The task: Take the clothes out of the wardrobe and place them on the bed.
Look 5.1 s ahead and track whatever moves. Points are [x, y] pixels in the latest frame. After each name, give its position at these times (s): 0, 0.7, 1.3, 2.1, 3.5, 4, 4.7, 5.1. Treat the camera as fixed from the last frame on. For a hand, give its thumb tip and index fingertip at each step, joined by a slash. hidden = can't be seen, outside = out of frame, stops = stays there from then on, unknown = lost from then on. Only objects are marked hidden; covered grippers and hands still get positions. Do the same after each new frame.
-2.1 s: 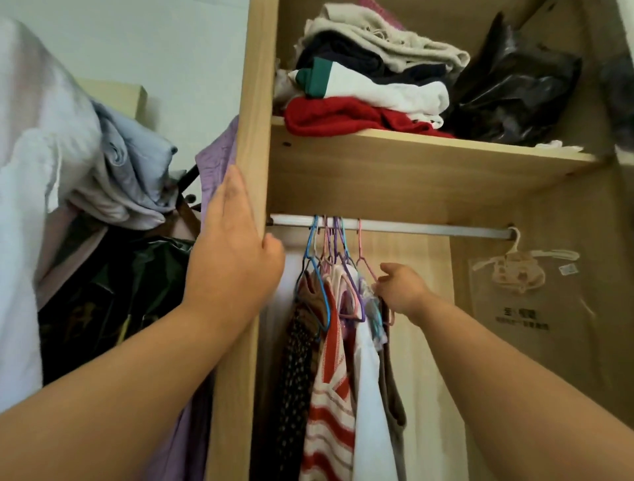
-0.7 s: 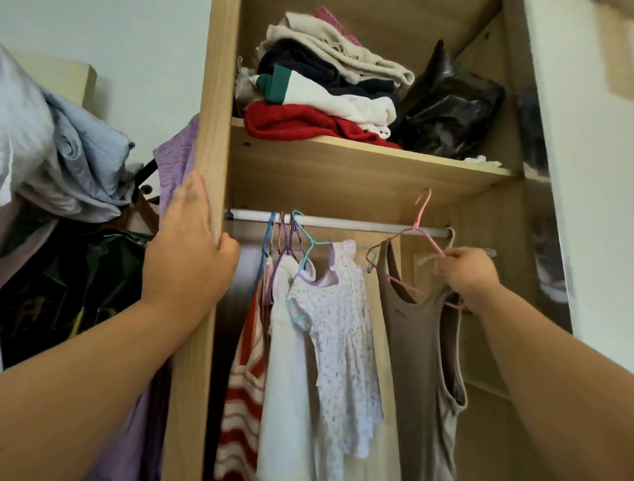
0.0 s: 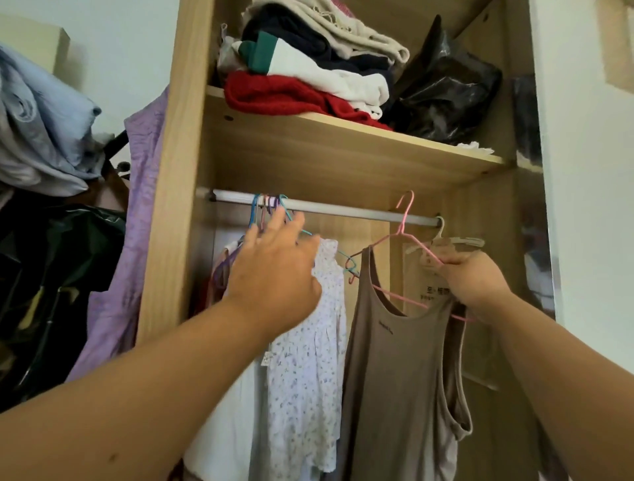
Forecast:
taupe tank top on pink hanger: [404, 377] [424, 363] [444, 353] [428, 349] outside hidden hidden hidden
white floral dress on teal hanger: [305, 362] [295, 287] [325, 322] [324, 326] hidden hidden hidden hidden
left hand: [315, 270]/[321, 224] [349, 275]/[347, 260] [343, 263]/[348, 259] [334, 270]/[345, 266] outside outside unknown
right hand: [435, 264]/[427, 261] [463, 277]/[450, 274] [499, 270]/[486, 266] [458, 263]/[446, 262] unknown

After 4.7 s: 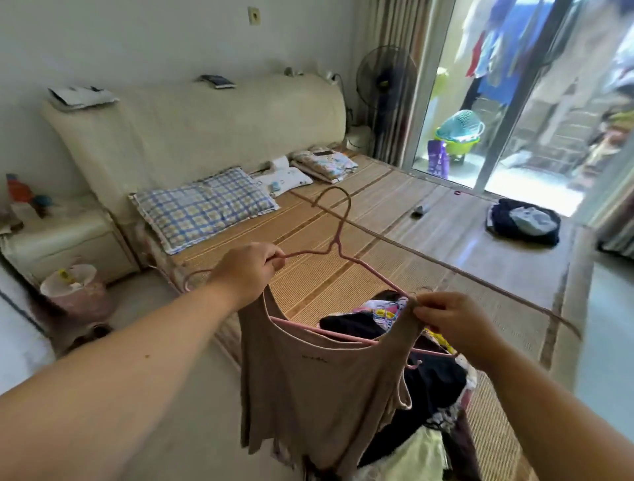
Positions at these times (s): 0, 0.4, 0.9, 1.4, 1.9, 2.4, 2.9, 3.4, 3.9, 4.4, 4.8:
taupe tank top on pink hanger: [322, 392] [404, 366] [412, 348] [390, 338] stops
left hand: [284, 255]/[286, 259] [372, 279]/[376, 286] [375, 300]/[379, 307] [381, 291]/[375, 278] [229, 216]/[208, 188] unknown
right hand: [414, 314]/[404, 310] [477, 331]/[470, 327] [451, 329]/[444, 331] [408, 285]/[399, 277] [221, 203]/[193, 177] unknown

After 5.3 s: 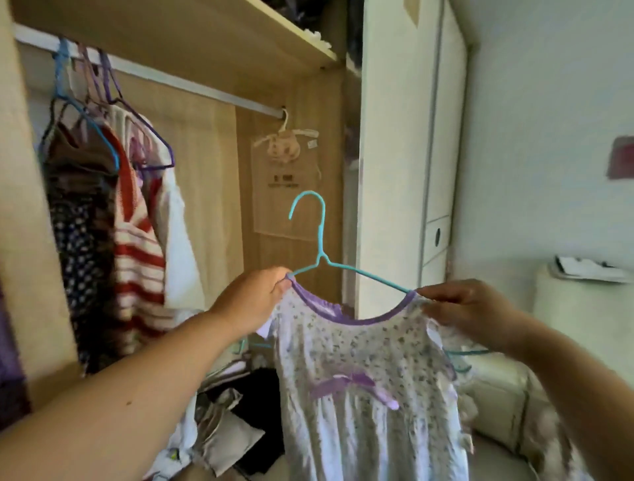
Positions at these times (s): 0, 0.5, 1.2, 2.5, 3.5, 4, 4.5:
white floral dress on teal hanger: [365, 407] outside hidden hidden hidden hidden hidden
left hand: [290, 278]/[293, 288] [312, 436]/[315, 450] unknown
right hand: [420, 309]/[405, 307] outside unknown

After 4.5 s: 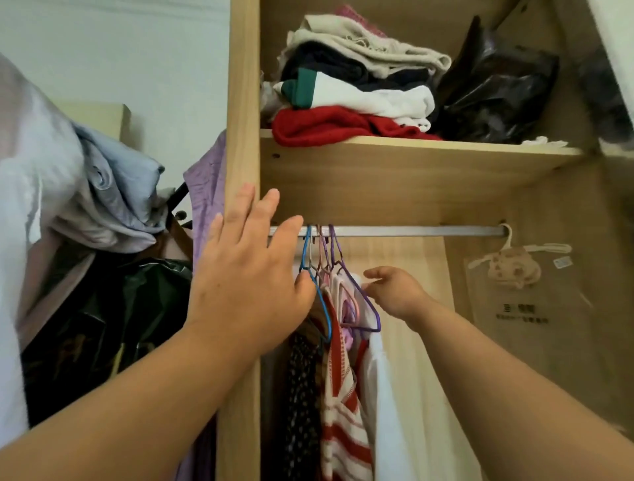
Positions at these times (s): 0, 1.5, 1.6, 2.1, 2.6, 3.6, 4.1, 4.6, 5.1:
white collared shirt on purple hanger: [384, 397] [481, 413] [524, 461] outside hidden hidden hidden hidden hidden
left hand: [301, 272]/[288, 221] [297, 278]/[284, 247] [311, 299]/[302, 259] outside/[540, 435] unknown
right hand: [363, 286]/[365, 275] [470, 283]/[468, 295] [509, 311]/[501, 321] outside unknown

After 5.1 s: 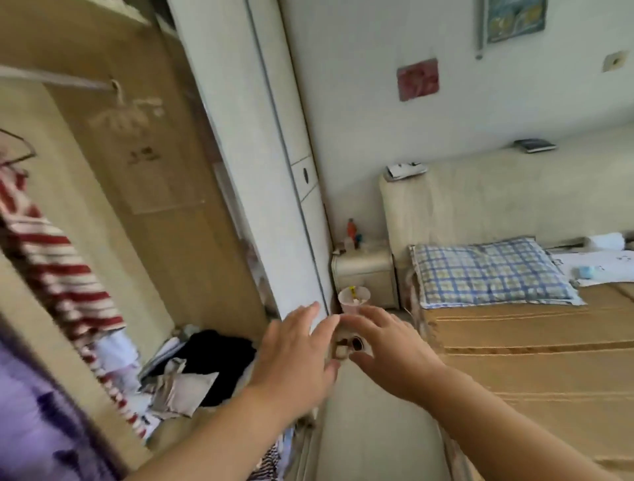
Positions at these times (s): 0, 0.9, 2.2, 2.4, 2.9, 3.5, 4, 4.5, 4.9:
red-trimmed white camisole on purple hanger: [117, 357] [117, 357] [68, 165] [106, 184] [209, 233] [271, 396] outside outside outside
left hand: [340, 351]/[338, 302] outside outside outside [143, 179]/[129, 151] [238, 276]/[235, 288] [413, 403]/[426, 406] outside outside
right hand: [346, 350]/[336, 307] [37, 149]/[23, 115] [51, 95]/[47, 104] [107, 101]/[103, 109] [221, 160]/[222, 167] [356, 298]/[348, 303] outside unknown

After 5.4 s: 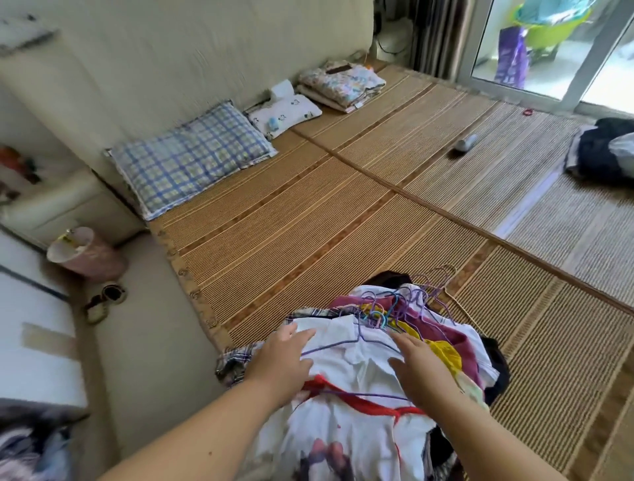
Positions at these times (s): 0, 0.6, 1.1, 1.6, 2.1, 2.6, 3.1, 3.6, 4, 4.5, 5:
left hand: [308, 354]/[313, 324] outside unknown
right hand: [390, 356]/[387, 324] outside unknown

